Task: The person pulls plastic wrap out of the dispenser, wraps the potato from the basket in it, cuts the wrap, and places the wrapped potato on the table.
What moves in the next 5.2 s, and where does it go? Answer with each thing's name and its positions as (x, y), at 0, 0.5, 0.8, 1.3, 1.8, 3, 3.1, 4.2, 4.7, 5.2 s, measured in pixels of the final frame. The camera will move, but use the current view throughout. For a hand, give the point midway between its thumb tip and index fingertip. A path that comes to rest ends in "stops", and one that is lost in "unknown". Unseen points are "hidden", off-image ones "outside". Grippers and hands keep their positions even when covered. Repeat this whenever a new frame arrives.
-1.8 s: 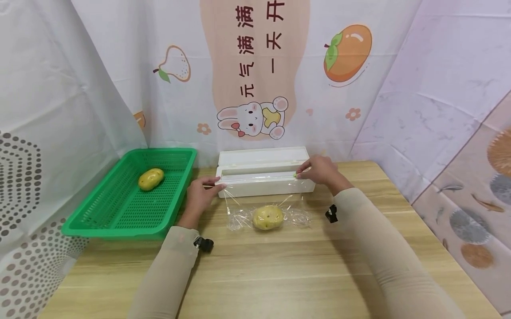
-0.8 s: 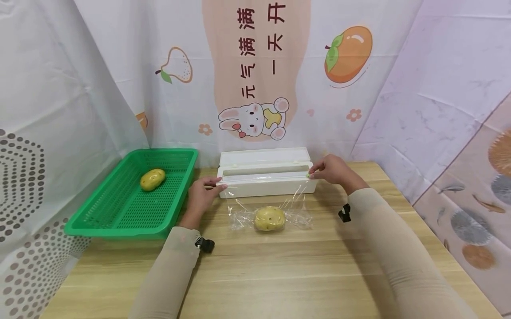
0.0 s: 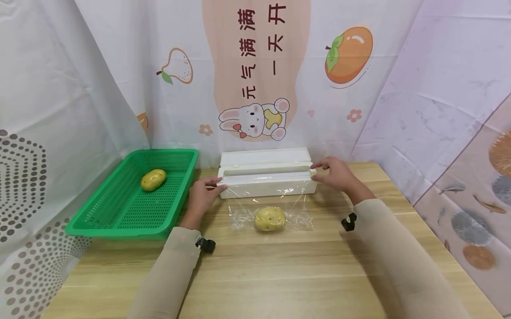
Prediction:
clear plastic wrap sheet: (269, 204) (269, 204) (269, 204) (270, 204) (269, 206) (270, 213) (270, 214) stops
left hand: (221, 182) (222, 182) (222, 183) (223, 185) (222, 185) (218, 202) (218, 205) (220, 230) (222, 230) (225, 228)
right hand: (310, 175) (306, 182) (306, 182) (307, 182) (310, 184) (316, 206) (317, 209) (316, 226) (311, 225) (312, 219)

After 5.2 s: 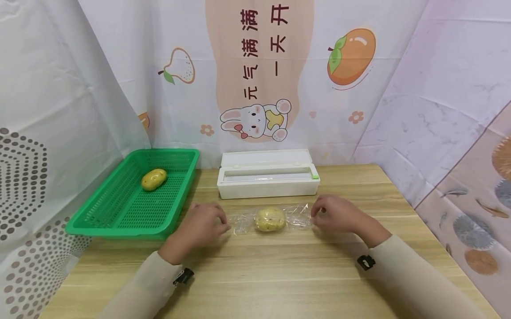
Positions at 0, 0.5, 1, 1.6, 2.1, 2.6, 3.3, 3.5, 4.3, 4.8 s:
clear plastic wrap sheet: (271, 219) (271, 219) (271, 218) (270, 219) (270, 221) (271, 220) (271, 218) (272, 217) (271, 222) (271, 231)
left hand: (225, 229) (247, 217) (254, 223) (254, 226) (252, 226) (252, 227) (255, 220) (263, 230) stops
right hand: (313, 221) (288, 211) (280, 225) (282, 226) (286, 224) (286, 225) (285, 223) (278, 213) (274, 217) (278, 225)

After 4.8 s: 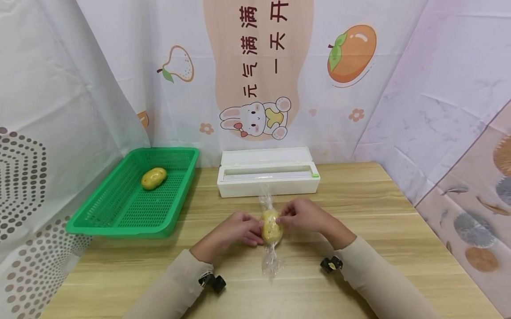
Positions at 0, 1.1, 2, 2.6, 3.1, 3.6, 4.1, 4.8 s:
yellow potato: (272, 227) (275, 237) (275, 236) stops
clear plastic wrap sheet: (271, 229) (274, 239) stops
left hand: (262, 228) (270, 232) (272, 224) (268, 221) (263, 223) (269, 226) stops
right hand: (278, 224) (272, 215) (272, 216) (273, 218) (273, 223) (274, 222) (269, 228) (268, 220)

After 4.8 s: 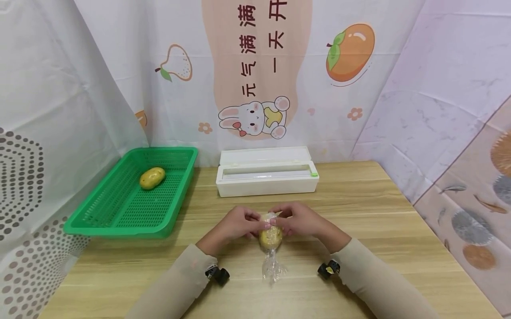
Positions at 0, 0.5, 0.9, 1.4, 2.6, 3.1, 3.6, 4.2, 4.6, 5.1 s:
yellow potato: (271, 234) (269, 233) (266, 229) (264, 225) (262, 226) (265, 228) (270, 224) (269, 231) stops
clear plastic wrap sheet: (271, 237) (270, 237) (267, 233) (264, 229) (262, 226) (265, 228) (270, 224) (269, 231) stops
left hand: (266, 227) (264, 226) (261, 221) (258, 219) (257, 218) (260, 221) (264, 219) stops
right hand: (267, 219) (268, 218) (271, 219) (270, 253) (266, 240) (271, 230) (273, 223) (264, 222) stops

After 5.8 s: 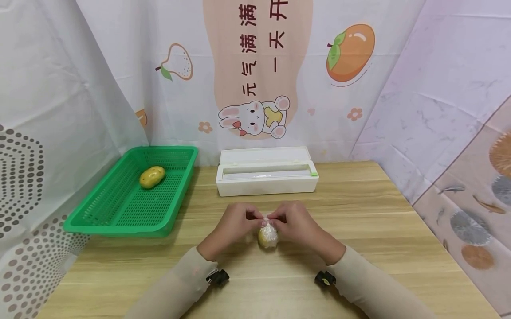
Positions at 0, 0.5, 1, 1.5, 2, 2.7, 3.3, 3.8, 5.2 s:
yellow potato: (268, 233) (268, 231) (268, 232) (266, 231) (268, 229) (268, 221) (267, 220) (266, 226) (269, 227)
clear plastic wrap sheet: (268, 232) (269, 229) (269, 231) (267, 230) (269, 228) (268, 221) (267, 220) (266, 227) (269, 228)
left hand: (263, 225) (264, 224) (253, 222) (257, 227) (255, 224) (258, 219) (256, 216) (256, 222) (262, 224)

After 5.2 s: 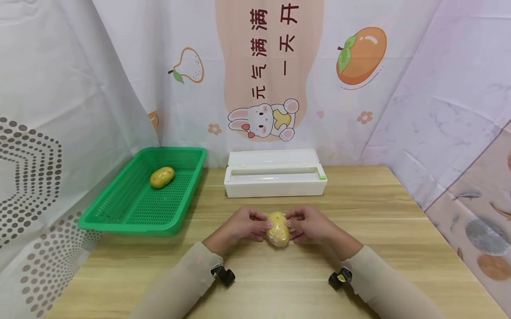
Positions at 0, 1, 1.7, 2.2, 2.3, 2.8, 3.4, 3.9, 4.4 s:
yellow potato: (277, 229) (311, 224) (343, 220) (361, 214) (364, 213) stops
clear plastic wrap sheet: (277, 230) (311, 225) (343, 221) (362, 215) (364, 214) (369, 213) stops
left hand: (269, 226) (303, 221) (325, 204) (340, 198) (344, 198) (351, 196) (344, 200) (303, 197) (254, 194)
right hand: (284, 222) (317, 217) (351, 214) (371, 209) (373, 209) (377, 206) (383, 203) (374, 190) (343, 183)

